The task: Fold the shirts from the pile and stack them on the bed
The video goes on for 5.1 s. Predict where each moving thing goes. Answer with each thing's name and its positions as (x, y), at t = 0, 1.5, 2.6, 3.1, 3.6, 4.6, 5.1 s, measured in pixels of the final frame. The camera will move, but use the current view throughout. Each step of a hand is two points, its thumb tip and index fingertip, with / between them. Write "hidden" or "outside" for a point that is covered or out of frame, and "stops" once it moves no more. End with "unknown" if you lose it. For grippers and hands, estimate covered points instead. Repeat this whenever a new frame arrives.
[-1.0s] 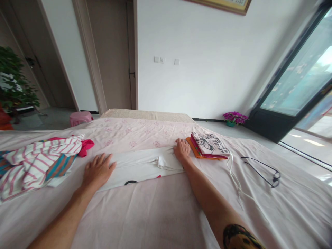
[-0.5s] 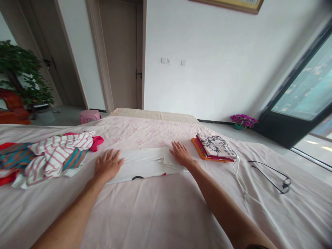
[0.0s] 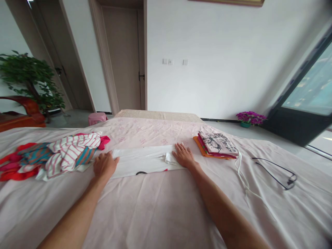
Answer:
white shirt with red and black CHINA print: (142, 161) (164, 159) (165, 159) (153, 159) (139, 160) (153, 161) (155, 163)
left hand: (117, 157)/(110, 153) (163, 152)/(161, 153) (148, 153)/(146, 154) unknown
right hand: (173, 152)/(176, 145) (176, 152)/(176, 147) (189, 147)/(187, 147) (188, 150)/(185, 145) (185, 151)/(181, 147) (186, 151)/(181, 148) (162, 154)/(161, 145)

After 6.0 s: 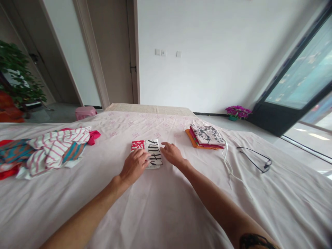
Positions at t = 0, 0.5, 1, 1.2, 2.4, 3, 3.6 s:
left hand: (148, 160)/(151, 156) (150, 162)/(154, 158) (146, 154)/(148, 151) (146, 155)/(148, 151) (153, 165)/(153, 164) (149, 157)/(151, 153) (153, 173)/(155, 159)
right hand: (161, 149)/(160, 145) (161, 152)/(159, 146) (159, 169)/(156, 163) (160, 167)/(154, 165) (166, 151)/(159, 149) (159, 150)/(156, 144) (151, 150)/(150, 142)

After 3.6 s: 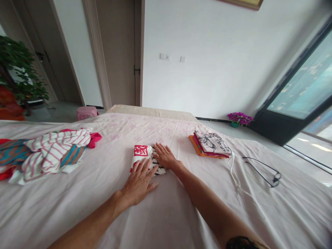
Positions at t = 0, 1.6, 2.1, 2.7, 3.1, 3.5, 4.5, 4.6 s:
white shirt with red and black CHINA print: (148, 158) hidden (146, 161) (176, 149) (213, 131) (213, 138) (213, 141) (213, 141)

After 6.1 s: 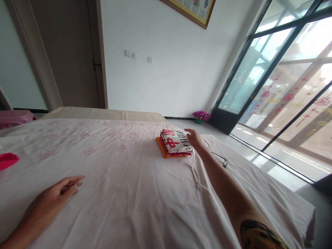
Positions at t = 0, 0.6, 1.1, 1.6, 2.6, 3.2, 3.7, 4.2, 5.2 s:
left hand: (78, 183)/(81, 179) (79, 183)/(82, 179) (79, 184)/(83, 179) (78, 182)/(83, 178) (78, 184)/(84, 177) (78, 184)/(83, 178) (80, 183)/(84, 178) (79, 183)/(83, 178) outside
right hand: (187, 134)/(184, 130) (171, 139)/(168, 133) (166, 141)/(164, 135) (172, 143)/(170, 135) (183, 144)/(174, 135) (175, 150)/(169, 140) (167, 138)/(166, 133) (166, 137)/(166, 134) (134, 166)/(134, 157)

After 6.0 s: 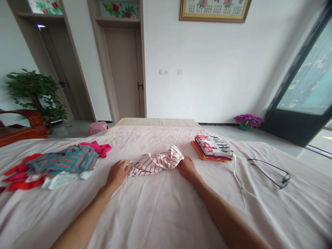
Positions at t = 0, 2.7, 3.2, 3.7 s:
white shirt with red stripes: (155, 163) hidden hidden (146, 166)
white drawstring cord: (240, 184) hidden (236, 154) hidden

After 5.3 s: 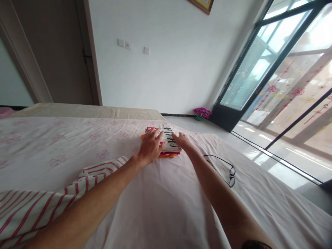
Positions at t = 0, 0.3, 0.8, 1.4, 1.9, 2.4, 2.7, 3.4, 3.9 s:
left hand: (162, 142)/(162, 134) (160, 149)/(160, 139) (156, 156)/(159, 142) (153, 156)/(159, 141) (153, 151)/(161, 143) (148, 153)/(160, 144) (139, 164)/(152, 151) (130, 171)/(141, 162) (132, 172)/(140, 168)
right hand: (171, 133)/(174, 131) (161, 139)/(159, 134) (181, 158)/(179, 155) (176, 156)/(176, 157) (183, 153)/(182, 149) (167, 144)/(166, 137) (184, 153)/(182, 146) (174, 154)/(169, 147) (174, 153)/(168, 150)

